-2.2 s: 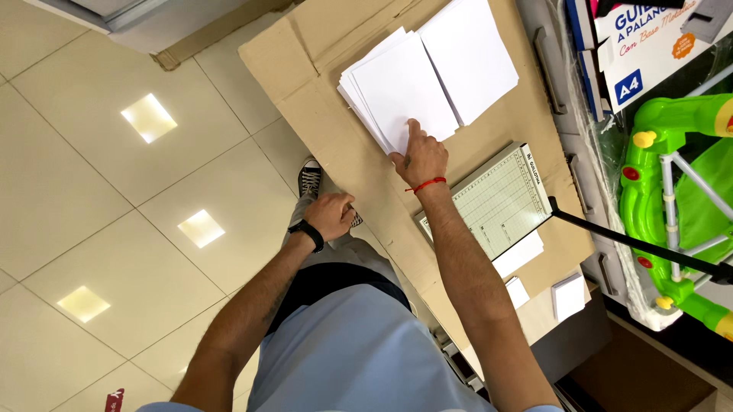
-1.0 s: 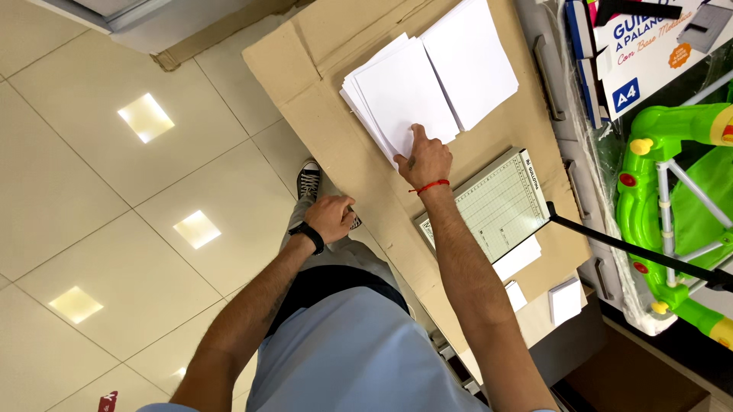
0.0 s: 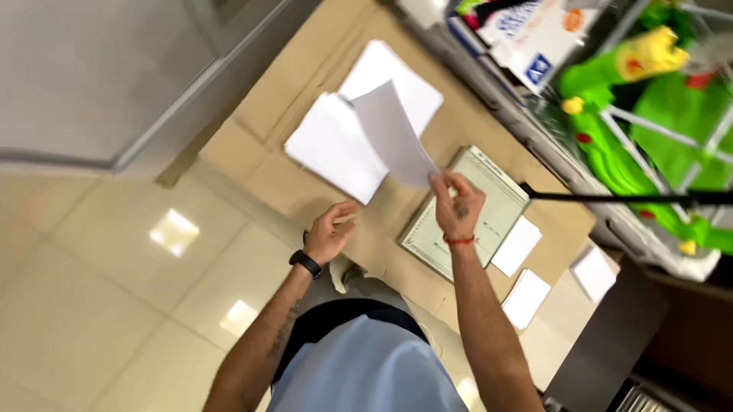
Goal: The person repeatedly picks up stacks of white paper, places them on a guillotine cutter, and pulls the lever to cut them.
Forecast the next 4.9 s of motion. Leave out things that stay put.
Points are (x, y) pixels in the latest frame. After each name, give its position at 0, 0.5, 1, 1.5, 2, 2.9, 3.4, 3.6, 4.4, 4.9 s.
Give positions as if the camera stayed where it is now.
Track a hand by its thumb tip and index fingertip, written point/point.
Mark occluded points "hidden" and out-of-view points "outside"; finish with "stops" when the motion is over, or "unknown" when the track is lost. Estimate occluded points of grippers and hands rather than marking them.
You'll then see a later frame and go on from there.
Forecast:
thin bunch of white paper sheets: (393, 132) (459, 232) (481, 275) (493, 280) (492, 281) (490, 287) (469, 279) (469, 281) (476, 283) (476, 282)
left hand: (355, 219)/(355, 202) (466, 243)/(436, 217) (509, 269)/(476, 241) (524, 293)/(503, 242) (510, 295)/(503, 244) (492, 286)/(494, 261) (451, 261)/(466, 256) (454, 264)/(467, 259) (474, 297)/(482, 268) (473, 292)/(482, 270)
right hand: (428, 175)/(429, 174) (458, 264)/(462, 262) (500, 280)/(483, 268) (511, 278)/(498, 269) (516, 282)/(502, 268) (507, 300)/(514, 279) (515, 294)/(512, 276) (513, 294)/(508, 275) (496, 286)/(491, 282) (498, 288)/(494, 283)

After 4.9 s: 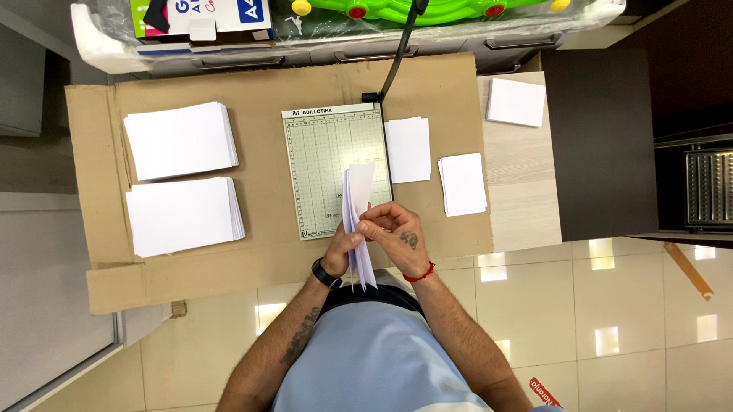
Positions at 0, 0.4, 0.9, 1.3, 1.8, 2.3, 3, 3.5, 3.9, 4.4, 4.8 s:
thin bunch of white paper sheets: (355, 225) (356, 224) (356, 225) (355, 224) (352, 224) (352, 225) (350, 226) (349, 226) (353, 228) (346, 217) (344, 203)
thin bunch of white paper sheets: hidden hidden hidden hidden hidden hidden hidden hidden (372, 230) (391, 220) (447, 194)
left hand: (363, 235)/(371, 205) (367, 240)/(371, 202) (363, 236)/(367, 201) (362, 236)/(368, 203) (359, 234)/(366, 204) (359, 233)/(365, 202) (359, 234)/(366, 206) (359, 233)/(364, 202) (360, 236)/(373, 210) (343, 224)/(346, 213) (327, 200)/(330, 183)
right hand: (358, 222)/(365, 216) (358, 222)/(366, 213) (360, 222)/(368, 214) (359, 222)/(367, 214) (358, 222)/(366, 216) (359, 222)/(366, 216) (356, 225)/(362, 218) (357, 223)/(363, 216) (369, 222)/(371, 206) (402, 210)/(402, 207) (464, 193)/(469, 193)

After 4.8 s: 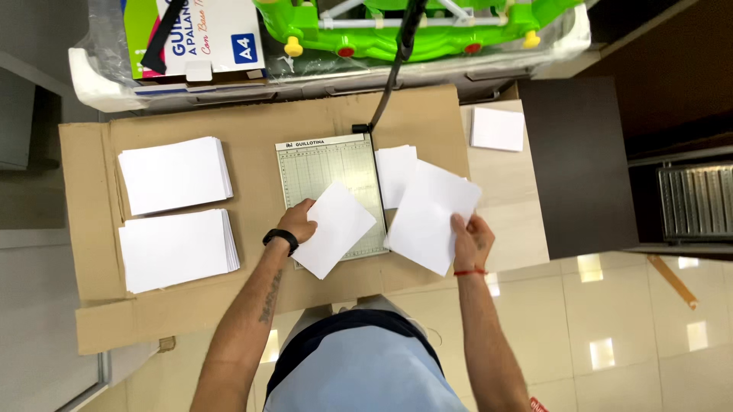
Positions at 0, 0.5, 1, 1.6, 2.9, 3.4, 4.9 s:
thin bunch of white paper sheets: (333, 229) (306, 216) (307, 228) (307, 228) (326, 223) (334, 223) (378, 174)
thin bunch of white paper sheets: (433, 216) (362, 216) (197, 257) (159, 263) stops
left hand: (316, 225)/(319, 209) (318, 245)/(311, 231) (160, 281)/(156, 273) (264, 254)/(247, 242) (298, 226)/(305, 218) (300, 217)/(307, 213) (350, 185)/(340, 168)
right hand: (450, 215)/(454, 215) (382, 217)/(386, 214) (280, 260)/(282, 254) (329, 279)/(331, 280) (361, 222)/(356, 214) (370, 221)/(372, 215) (398, 175)/(404, 179)

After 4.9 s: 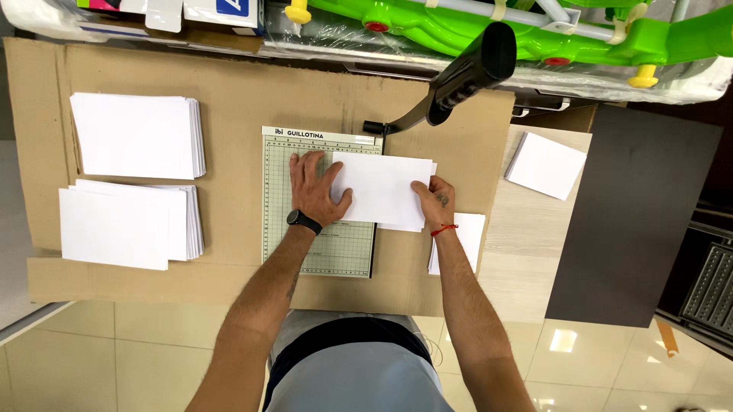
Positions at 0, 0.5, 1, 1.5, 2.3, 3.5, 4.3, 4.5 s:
guillotine cutter's black lever: (444, 97) (444, 97) (444, 97) (444, 97) (444, 97) (444, 97) (419, 141) (399, 202)
left hand: (347, 188)/(341, 164) (347, 188)/(340, 165) (349, 188)/(341, 165) (349, 188)/(350, 161) (351, 187)/(353, 161) (352, 186)/(362, 165) (370, 186)/(377, 152) (372, 192)/(377, 157)
right hand: (410, 182)/(416, 188) (409, 183)/(414, 191) (411, 183)/(414, 189) (410, 183)/(415, 189) (412, 180)/(417, 186) (415, 179)/(421, 186) (414, 112)/(453, 76) (399, 261)/(406, 247)

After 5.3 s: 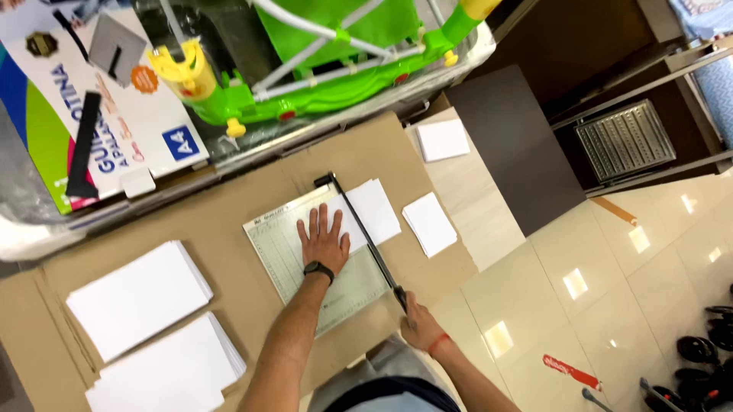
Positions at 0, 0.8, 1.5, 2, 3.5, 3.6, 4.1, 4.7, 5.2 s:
guillotine cutter's black lever: (370, 243) (338, 119) (334, 110) stops
thin bunch of white paper sheets: (155, 389) (155, 389) (155, 389) (155, 389) outside outside (272, 351) (342, 289) (342, 267)
left hand: (347, 235)/(338, 210) (334, 235)/(323, 207) (336, 238)/(318, 212) (341, 252)/(321, 228) outside outside (247, 352)/(239, 338) (310, 298)/(315, 288) (311, 274)/(300, 262)
right hand: (403, 315)/(402, 298) (342, 105)/(351, 94) (380, 228)/(381, 230) (386, 256)/(389, 255) (205, 377)/(194, 375) (192, 369)/(183, 374) (332, 297)/(323, 300) (369, 266)/(364, 262) (364, 241)/(370, 244)

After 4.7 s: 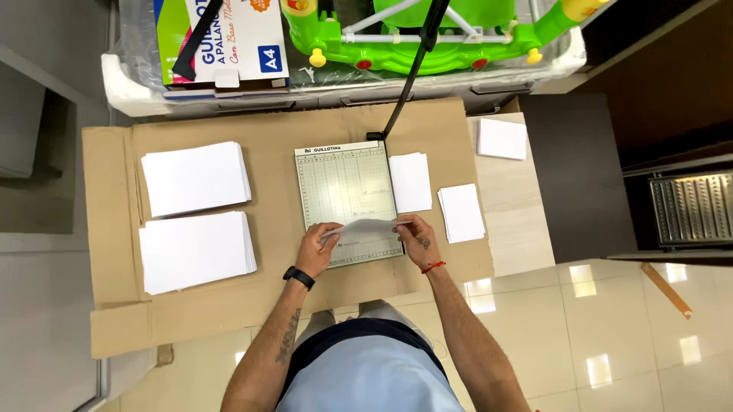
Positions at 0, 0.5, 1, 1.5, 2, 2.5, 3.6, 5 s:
guillotine cutter's black lever: (418, 59) (418, 59) (418, 59) (418, 59) (418, 59) (418, 59) (424, 33) (429, 142)
thin bunch of white paper sheets: (366, 229) (372, 216) (388, 184) (392, 180) (393, 178) (392, 181) (392, 170) (395, 172)
left hand: (335, 233)/(342, 227) (342, 213)/(336, 200) (355, 183)/(352, 168) (362, 182)/(354, 168) (363, 181)/(354, 167) (364, 181)/(355, 167) (381, 189)/(369, 161) (381, 193)/(374, 164)
right hand: (397, 225)/(394, 220) (399, 207)/(404, 212) (405, 179)/(411, 185) (407, 174)/(410, 180) (407, 171)/(410, 176) (408, 177)/(411, 182) (412, 8)/outside (431, 171)/(443, 158)

